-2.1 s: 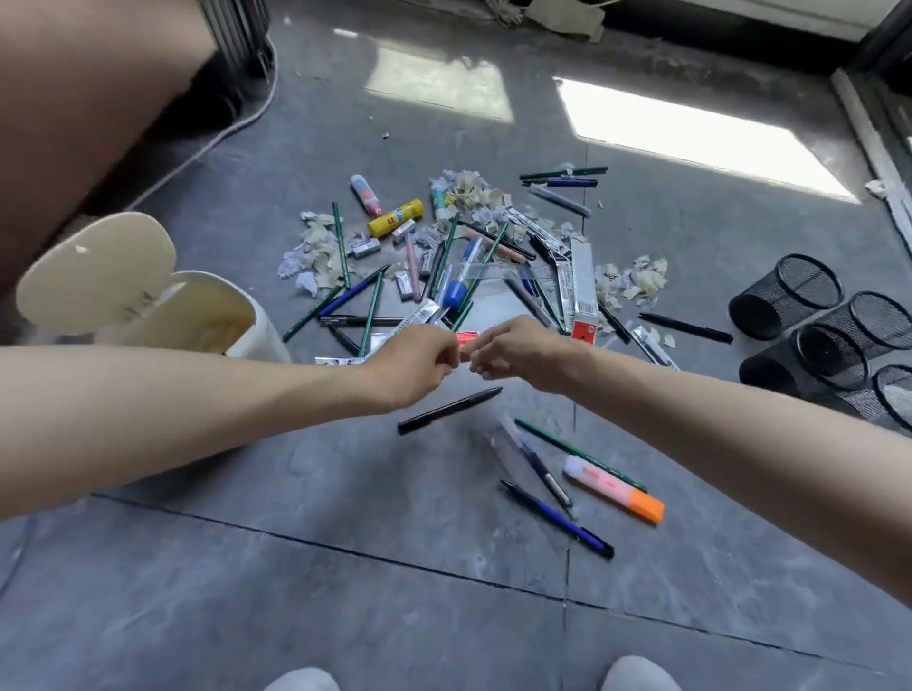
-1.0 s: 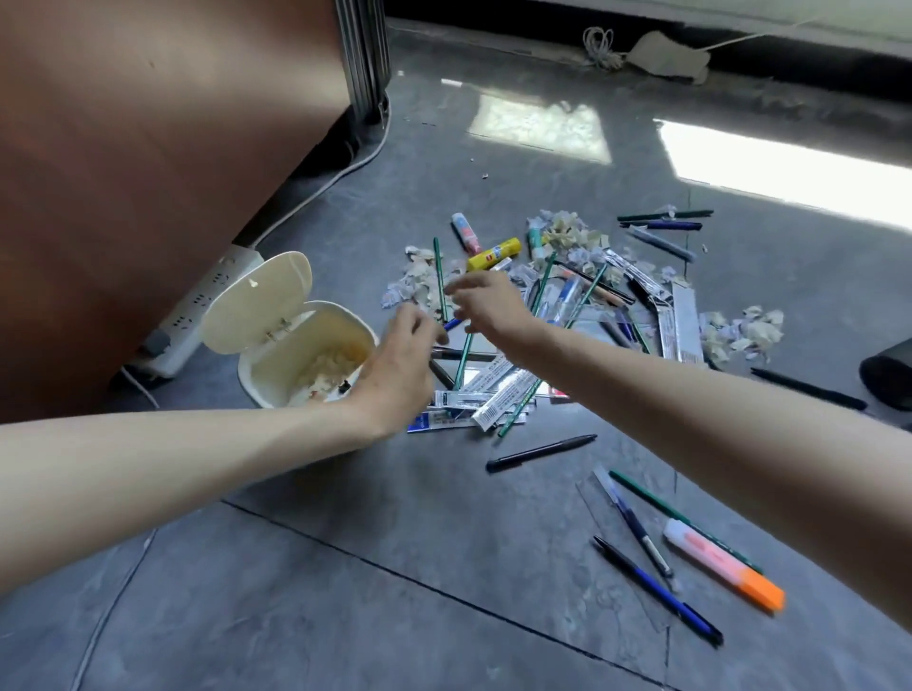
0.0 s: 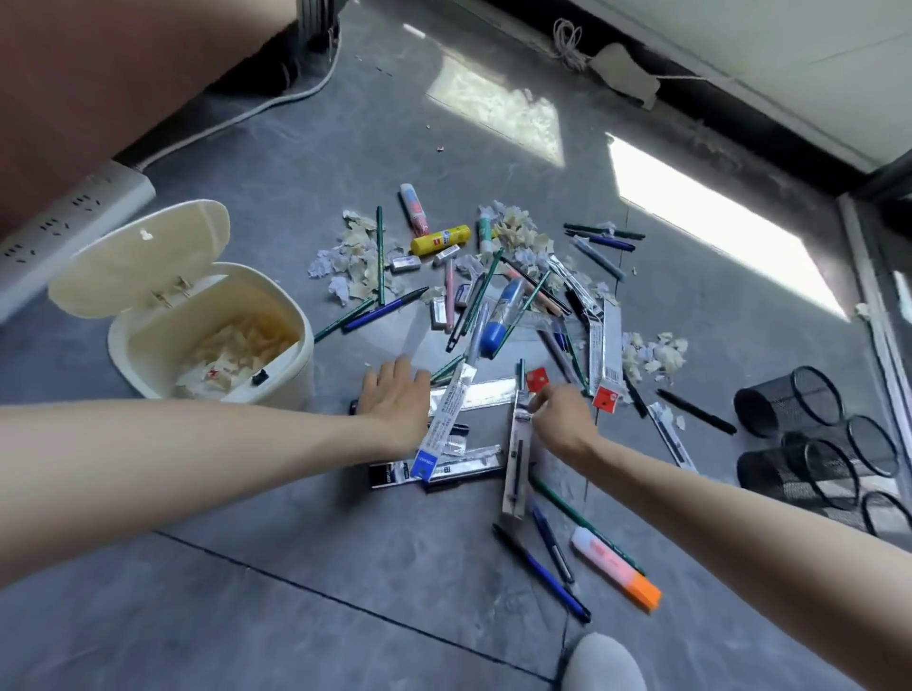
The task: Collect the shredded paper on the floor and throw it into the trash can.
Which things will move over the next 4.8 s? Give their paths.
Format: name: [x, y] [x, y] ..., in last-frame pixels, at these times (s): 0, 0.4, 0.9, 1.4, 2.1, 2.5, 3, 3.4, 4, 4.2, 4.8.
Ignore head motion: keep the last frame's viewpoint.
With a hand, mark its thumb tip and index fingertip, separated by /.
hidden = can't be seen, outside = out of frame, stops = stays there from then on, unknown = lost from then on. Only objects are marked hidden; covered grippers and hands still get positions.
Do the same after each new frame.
sharpened green pencil: [345, 319] [345, 319] [345, 319] [345, 319] [345, 319] [345, 319] [401, 350] [425, 376] [425, 377] [421, 401] [395, 426]
long green pencil: [446, 369] [468, 439] [427, 391] [427, 391] [427, 391] [427, 391] [427, 391] [427, 391] [427, 391] [433, 404] [407, 440]
blue pen: [385, 309] [385, 309] [385, 309] [385, 309] [385, 309] [411, 318] [424, 353] [442, 384] stops
blue and clear glue bottle: [500, 318] [500, 318] [512, 307] [523, 297] [520, 302] stops
refill packet with blue tab and barcode: [443, 420] [451, 469] [460, 472] stops
refill packet with blue tab: [435, 463] [406, 491] [389, 499] stops
clear ruler sleeve with red tab: [499, 390] [484, 406] [475, 417] stops
long refill packet with black label: [517, 459] [491, 466] [491, 474] stops
translucent grey pen: [476, 338] [476, 338] [486, 339] [499, 343] [468, 364] stops
black ballpoint pen: [467, 477] [459, 505] stops
left hand: [401, 404]/[419, 378] [445, 445]/[451, 426] [469, 366]/[453, 353] [477, 372]/[470, 383] [437, 362]/[421, 352] [399, 349]/[395, 339] [386, 362]/[391, 342] [402, 337]/[410, 308] [413, 361]/[407, 322] [408, 387]/[404, 337] [375, 302]/[370, 260]
right hand: [549, 418]/[531, 424] [520, 458]/[517, 452] [493, 365]/[484, 343] [516, 338]/[520, 336] [478, 299]/[487, 301] [442, 308]/[449, 307] [444, 317]/[446, 310] [473, 315]/[470, 318] [435, 354]/[436, 348] [438, 343]/[444, 339] [441, 315]/[432, 295]

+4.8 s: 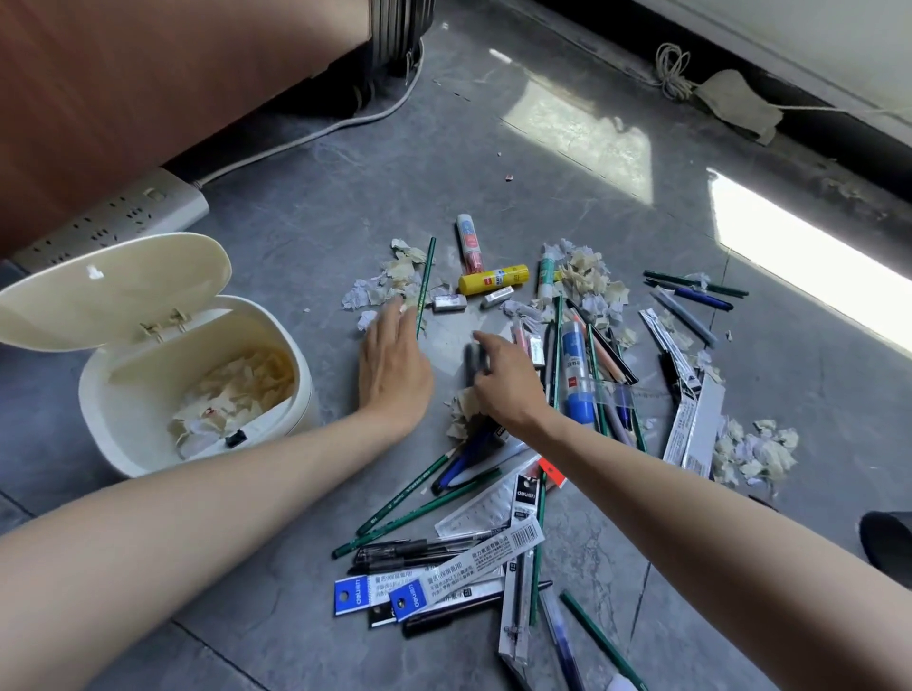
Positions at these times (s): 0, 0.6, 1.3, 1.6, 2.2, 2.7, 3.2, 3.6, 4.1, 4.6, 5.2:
pile of white and cream paper scraps: [389, 282] [402, 298] [376, 316] [410, 335] [415, 333] [415, 333] [415, 333] [415, 333] [438, 370] [451, 412] [457, 428]
green pencil: [425, 285] [425, 285] [425, 285] [425, 285] [444, 266] [419, 278] [441, 268] [454, 270] stops
pink pen: [520, 339] [520, 339] [520, 339] [520, 339] [520, 339] [520, 339] [520, 339] [520, 339] [520, 339] [518, 358] [515, 374]
left hand: [405, 345]/[407, 297] [399, 285]/[405, 272] [451, 302]/[423, 295] [453, 274]/[423, 278] [454, 257]/[446, 267] [435, 297]/[433, 282] [445, 284]/[443, 275] [435, 283]/[429, 272] [452, 340]/[429, 302] [452, 351]/[454, 307] [482, 390]/[503, 367]
right hand: [479, 367]/[473, 342] [461, 321]/[460, 315] [460, 311]/[465, 292] [456, 327]/[453, 280] [448, 314]/[441, 275] [433, 299]/[426, 289] [439, 363]/[425, 357] [521, 313]/[524, 308] [500, 324]/[491, 323] [473, 344]/[468, 338] [549, 387]/[543, 319]

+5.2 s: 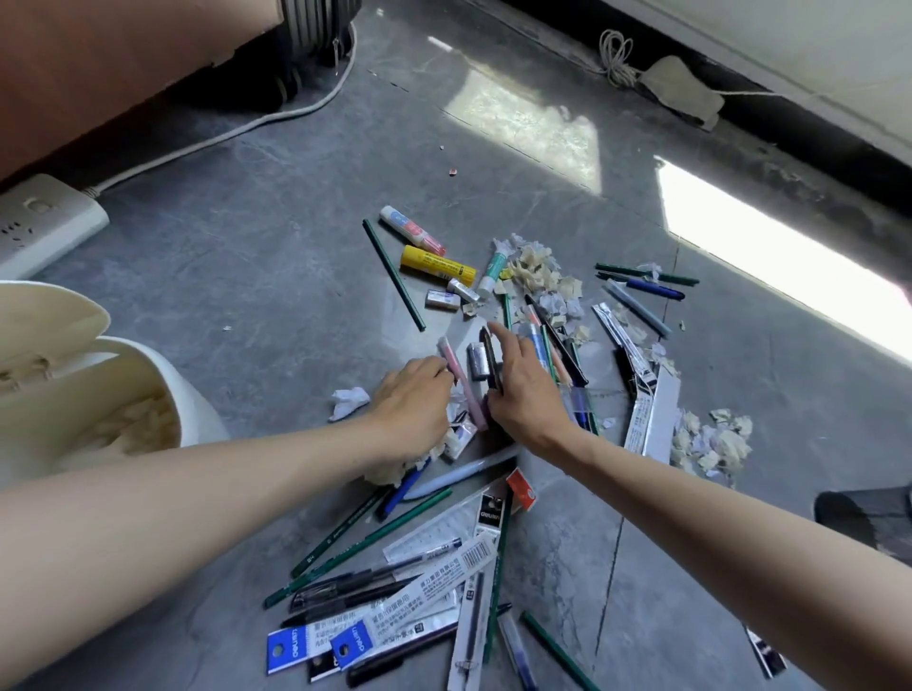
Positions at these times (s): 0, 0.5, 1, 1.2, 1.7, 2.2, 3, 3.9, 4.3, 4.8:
pile of white and cream paper scraps: [399, 449] [387, 455] [364, 430] [357, 449] [357, 449] [357, 449] [373, 431] [396, 422] [405, 419] [322, 357]
sharpened green pencil: [338, 531] [338, 531] [347, 524] [350, 521] [376, 530] [408, 584] [370, 589] stops
long green pencil: [358, 547] [358, 547] [358, 547] [372, 541] [407, 579] [411, 606] [395, 621] stops
blue pen: [402, 489] [402, 489] [402, 489] [402, 489] [396, 537] [427, 572] [428, 594] stops
pink pen: [462, 383] [484, 389] stops
clear ruler sleeve with red tab: [459, 521] [459, 521] [481, 535] [490, 541] [515, 556] hidden hidden hidden hidden [541, 601]
long refill packet with black label: [475, 591] [475, 591] [475, 591] [475, 591] [475, 591] [472, 620] [477, 672] stops
left hand: [429, 403]/[452, 375] [440, 428]/[466, 434] [375, 450]/[378, 440] [343, 531]/[319, 532] [340, 566]/[313, 558] [368, 607]/[361, 597] [393, 475]/[337, 391] [379, 427]/[372, 395] [391, 402]/[413, 401] [294, 372]/[314, 339]
right hand: [501, 393]/[491, 321] [531, 431]/[504, 373] [423, 471]/[451, 430] [425, 471]/[430, 415] [467, 501]/[446, 481] [488, 542]/[472, 538] [399, 485]/[416, 402] [349, 484]/[366, 414] [384, 428]/[387, 417] [278, 412]/[257, 410]

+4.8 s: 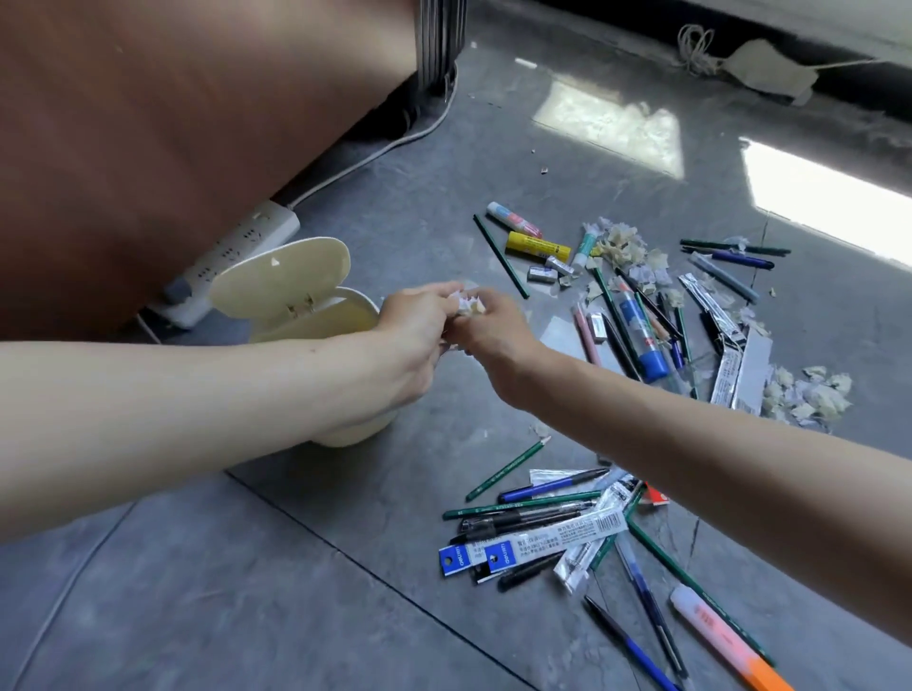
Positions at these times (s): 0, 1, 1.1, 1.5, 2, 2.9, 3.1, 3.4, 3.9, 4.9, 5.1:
pile of white and cream paper scraps: [465, 303] [325, 370] [328, 365] [328, 365] [328, 365] hidden hidden hidden hidden hidden hidden
left hand: [457, 304]/[465, 286] [270, 347]/[310, 312] [276, 358]/[321, 340] [433, 354]/[462, 345] [505, 377]/[513, 367] [323, 326]/[332, 330] [312, 344]/[325, 330] [321, 345]/[339, 312] [400, 339]/[411, 334] [675, 399]/[697, 386] [684, 384]/[685, 380]
right hand: [446, 332]/[442, 321] [320, 371]/[312, 305] [334, 365]/[315, 311] [514, 346]/[509, 319] [543, 437]/[540, 431] [374, 323]/[368, 323] [373, 354]/[359, 340] [400, 326]/[382, 312] [465, 353]/[444, 345] [739, 424]/[792, 412] [747, 434]/[772, 421]

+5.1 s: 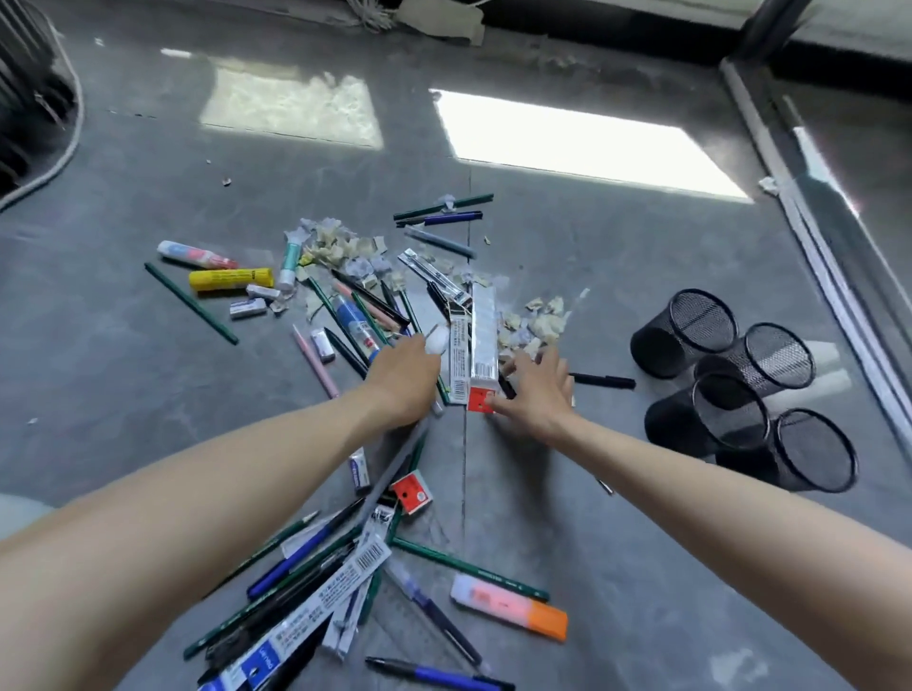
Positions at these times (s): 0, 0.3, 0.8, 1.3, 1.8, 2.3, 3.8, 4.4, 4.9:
blue and clear glue bottle: [358, 329] [358, 329] [358, 329] [358, 329] [358, 329] hidden [303, 374] [307, 368] [307, 368]
pink pen: [315, 360] [315, 360] [315, 360] [315, 360] [315, 360] [315, 360] [209, 403] [162, 421] [162, 421]
silver sleeve with red tab: [483, 348] [483, 348] [476, 313] [414, 335] [409, 337] [376, 319] [329, 328] stops
white refill packet with black top: [459, 356] [459, 356] [467, 356] [416, 381] [425, 368] hidden [331, 325] [334, 342] [334, 342]
left hand: [416, 375]/[422, 368] [471, 358]/[443, 359] [446, 341]/[451, 352] [388, 352]/[400, 359] [420, 414]/[408, 374] [351, 364]/[349, 325] [374, 369]/[372, 326] [414, 426]/[427, 399] [427, 396]/[443, 382]
right hand: [488, 396]/[507, 373] [493, 392]/[491, 365] [516, 371]/[500, 343] [445, 419]/[444, 379] [448, 423]/[429, 378] [418, 394]/[418, 338] [445, 407]/[451, 395] [471, 395]/[472, 398] [512, 408]/[503, 392]

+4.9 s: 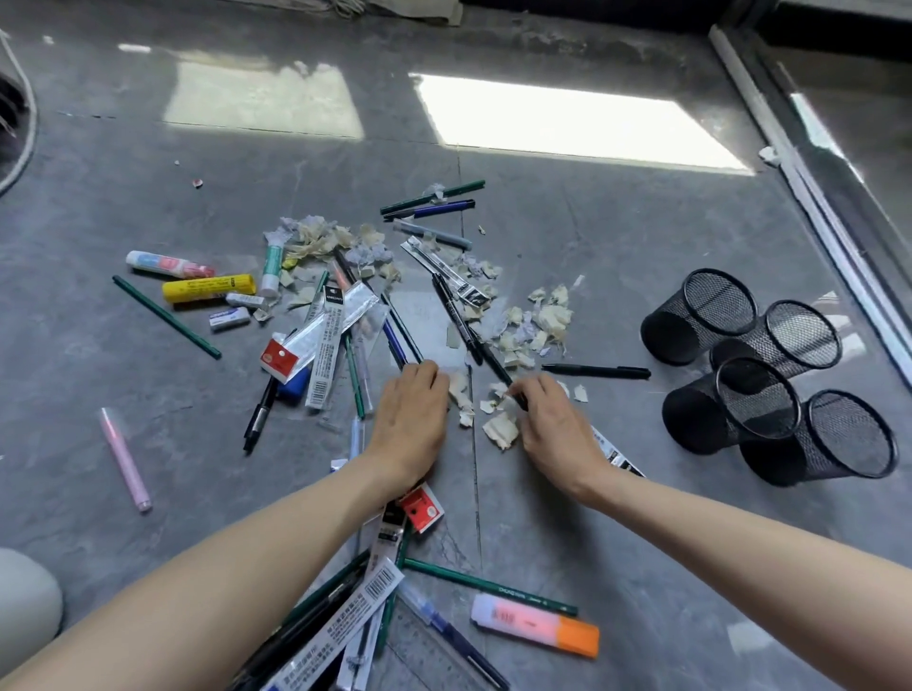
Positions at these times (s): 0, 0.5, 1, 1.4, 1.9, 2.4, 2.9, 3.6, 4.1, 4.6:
black and white refill packet: [614, 454] [614, 454] hidden hidden hidden [565, 449] [634, 462] [615, 444] stops
slim black pen: [499, 370] [498, 367] [428, 324] [428, 292] [404, 296] [439, 328] [439, 328] [439, 328] hidden hidden
black gel pen: [456, 318] [456, 318] [457, 316] [440, 315] [396, 298] [394, 333] [394, 333] [394, 333] hidden hidden
left hand: [429, 400]/[445, 385] [498, 358]/[491, 376] [444, 325]/[447, 338] [466, 324]/[449, 343] [405, 343]/[391, 314] [469, 390]/[475, 364] [449, 390]/[461, 371] [459, 360]/[469, 342] [453, 321]/[467, 291] [466, 291]/[468, 299]
right hand: [521, 407]/[510, 391] [514, 405]/[520, 373] [476, 349]/[494, 355] [458, 352]/[466, 361] [543, 381]/[546, 362] [573, 447]/[566, 446] [625, 441]/[610, 434] [522, 413]/[518, 367] [568, 371]/[550, 353] [568, 353]/[558, 334]

